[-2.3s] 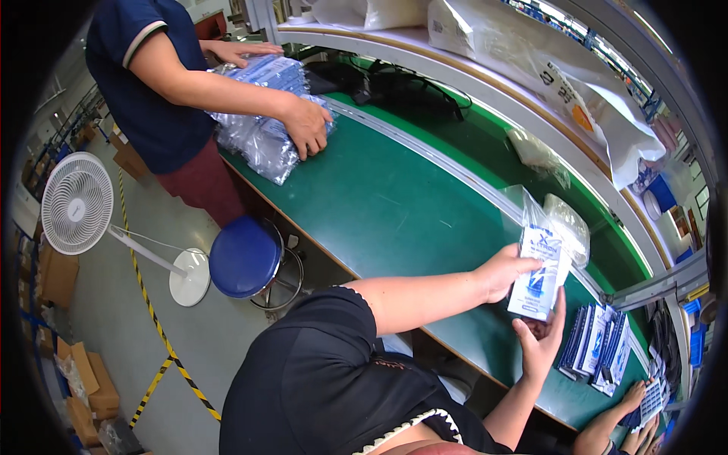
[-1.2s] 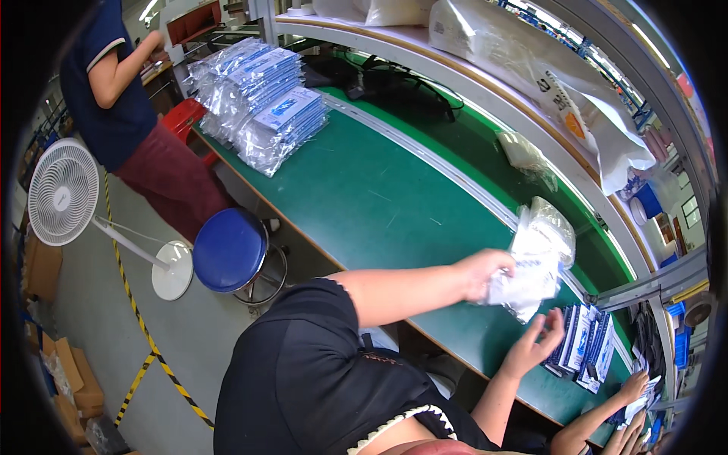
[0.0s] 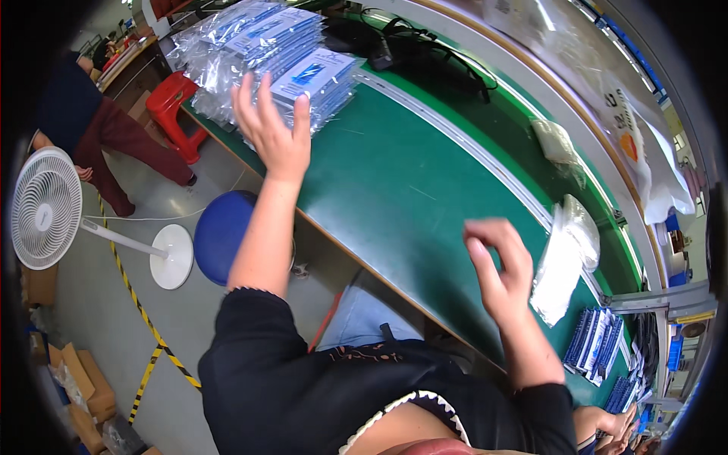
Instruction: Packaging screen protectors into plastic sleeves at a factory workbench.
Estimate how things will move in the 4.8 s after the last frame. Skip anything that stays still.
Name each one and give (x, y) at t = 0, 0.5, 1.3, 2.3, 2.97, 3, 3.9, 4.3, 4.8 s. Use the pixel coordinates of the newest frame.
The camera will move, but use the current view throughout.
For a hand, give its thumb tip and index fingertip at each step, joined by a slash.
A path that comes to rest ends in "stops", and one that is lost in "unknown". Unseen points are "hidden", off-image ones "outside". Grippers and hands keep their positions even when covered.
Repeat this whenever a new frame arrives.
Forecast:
blue and white Axtron package in clear sleeve: (313, 75) (323, 84) (323, 89) (335, 88) (327, 91) (326, 89) (318, 98) (318, 101) (325, 98)
stack of sleeved blue packages: (313, 100) (321, 102) (322, 102) (334, 104) (327, 105) (327, 104) (318, 110) stops
left hand: (304, 98)/(266, 76) (261, 109)/(240, 109) (260, 84)/(254, 87) (267, 83)/(258, 90) (262, 98)/(263, 109) (261, 99)/(263, 110) (252, 109)/(261, 110) (253, 108)/(264, 105) (249, 107)/(249, 110)
right hand: (472, 242)/(472, 224) (362, 49)/(340, 57) (334, 50)/(319, 60) (351, 51)/(336, 57) (358, 48)/(332, 70) (356, 48)/(331, 70) (347, 53)/(327, 71) (348, 53)/(326, 75) (379, 61)/(359, 75)

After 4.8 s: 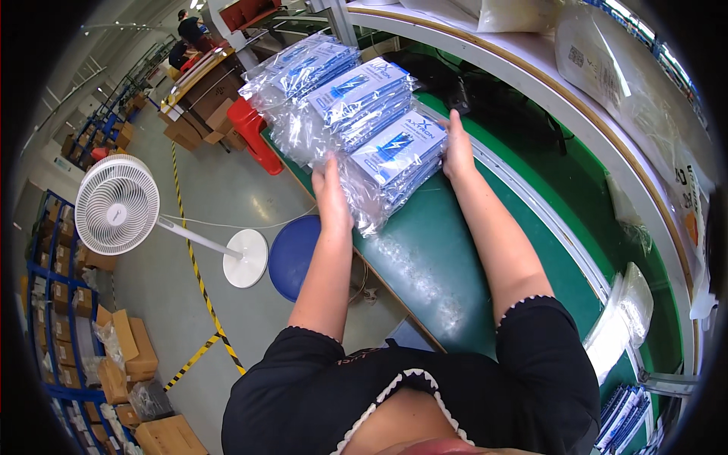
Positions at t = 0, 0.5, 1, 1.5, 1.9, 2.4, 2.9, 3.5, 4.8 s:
stack of sleeved blue packages: (392, 168) (380, 175) (382, 173) (391, 178) (396, 184) stops
blue and white Axtron package: hidden hidden hidden hidden hidden (623, 430) (622, 425) (631, 448) (588, 391)
left hand: (322, 158)/(324, 155) (321, 153)/(328, 153) (335, 145)/(339, 143) (325, 152)/(334, 155) (295, 139)/(307, 134) (475, 304)/(486, 293) (575, 364)/(582, 366) (593, 357)/(603, 358) (599, 375)/(606, 360)
right hand: (449, 110)/(432, 121) (418, 171)/(417, 172) (415, 154)/(425, 167) (423, 160)/(415, 169) (395, 163)/(433, 132) (546, 354)/(545, 335) (601, 407)/(622, 403) (633, 442)/(642, 429) (593, 385)/(594, 382)

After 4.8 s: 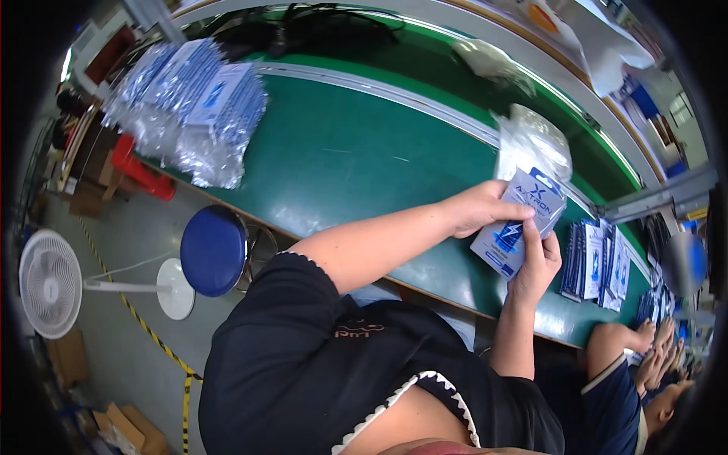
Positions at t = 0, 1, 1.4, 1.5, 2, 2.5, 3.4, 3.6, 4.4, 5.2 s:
blue and white Axtron package in clear sleeve: (216, 94) (216, 94) (216, 94) (216, 94) (223, 93) (226, 95) (314, 141) (345, 184) (376, 220) (339, 141)
blue and white Axtron package: (519, 223) (533, 214) (372, 149) (349, 147) (310, 151) (310, 151) (310, 151) (310, 151) (310, 151) (338, 149)
clear plastic sleeve: (526, 188) (527, 214) (359, 158) (345, 159) (308, 167) (308, 167) (308, 167) (308, 167) (308, 167) (331, 160)
left hand: (528, 208)/(530, 195) (495, 208)/(510, 196) (365, 180)/(366, 140) (344, 176)/(336, 131) (223, 130)/(224, 105) (224, 126)/(224, 111) (309, 199)/(308, 183) (296, 176)/(285, 141) (363, 209)/(379, 193) (342, 163)/(323, 117)
right hand: (529, 224)/(530, 222) (437, 253)/(433, 228) (460, 239)/(456, 228) (456, 239)/(453, 229) (449, 232)/(445, 225) (410, 230)/(406, 224) (318, 151)/(306, 151) (351, 195)/(340, 182) (379, 272)/(373, 257) (367, 262)/(368, 234)

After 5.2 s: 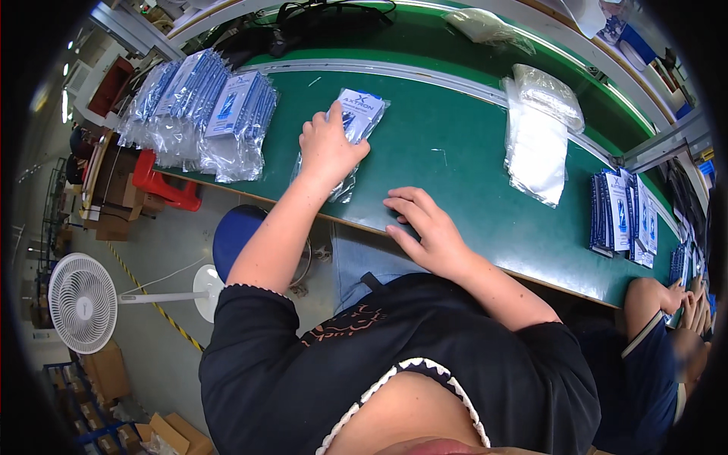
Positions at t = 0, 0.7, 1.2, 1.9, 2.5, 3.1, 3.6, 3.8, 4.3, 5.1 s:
blue and white Axtron package in clear sleeve: (351, 121) (227, 90) stops
blue and white Axtron package: (351, 127) (230, 96) hidden hidden hidden hidden hidden hidden hidden hidden
clear plastic sleeve: (346, 139) (230, 108) hidden hidden hidden hidden hidden hidden hidden hidden
blue and white Axtron package: (619, 212) (619, 212) (619, 212) (608, 201) (558, 209) (544, 196) (543, 179) (539, 148) (567, 179) (320, 57)
clear plastic sleeve: hidden hidden (538, 152) (538, 152) (538, 145) (535, 145) (538, 132) (525, 120) (561, 184) (313, 69)
left hand: (357, 141)/(332, 100) (244, 95)/(238, 75) (436, 135)/(444, 123) (525, 161)/(535, 158) (526, 154)/(530, 149) (516, 147)/(520, 141) (545, 173)/(552, 157) (540, 151)/(547, 135) (535, 142)/(555, 171) (292, 96)/(283, 65)
right hand: (392, 230)/(390, 202) (394, 230)/(391, 211) (582, 182)/(591, 173) (589, 220)/(606, 189) (569, 191)/(548, 172) (555, 183)/(551, 168) (554, 184)/(552, 182) (532, 201)/(577, 154) (528, 184)/(520, 156) (559, 184)/(566, 170)

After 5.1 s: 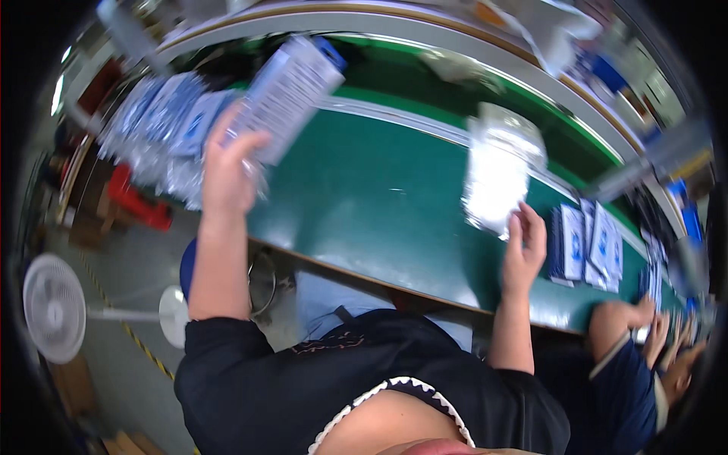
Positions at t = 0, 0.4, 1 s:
blue and white Axtron package: (284, 100) (159, 106) (160, 103)
clear plastic sleeve: (279, 109) (157, 116) (158, 112)
left hand: (256, 137)/(252, 103) (158, 109)/(154, 94) (177, 105)/(156, 82)
right hand: (514, 218)/(521, 204) (503, 213)/(503, 206) (494, 214)/(491, 207)

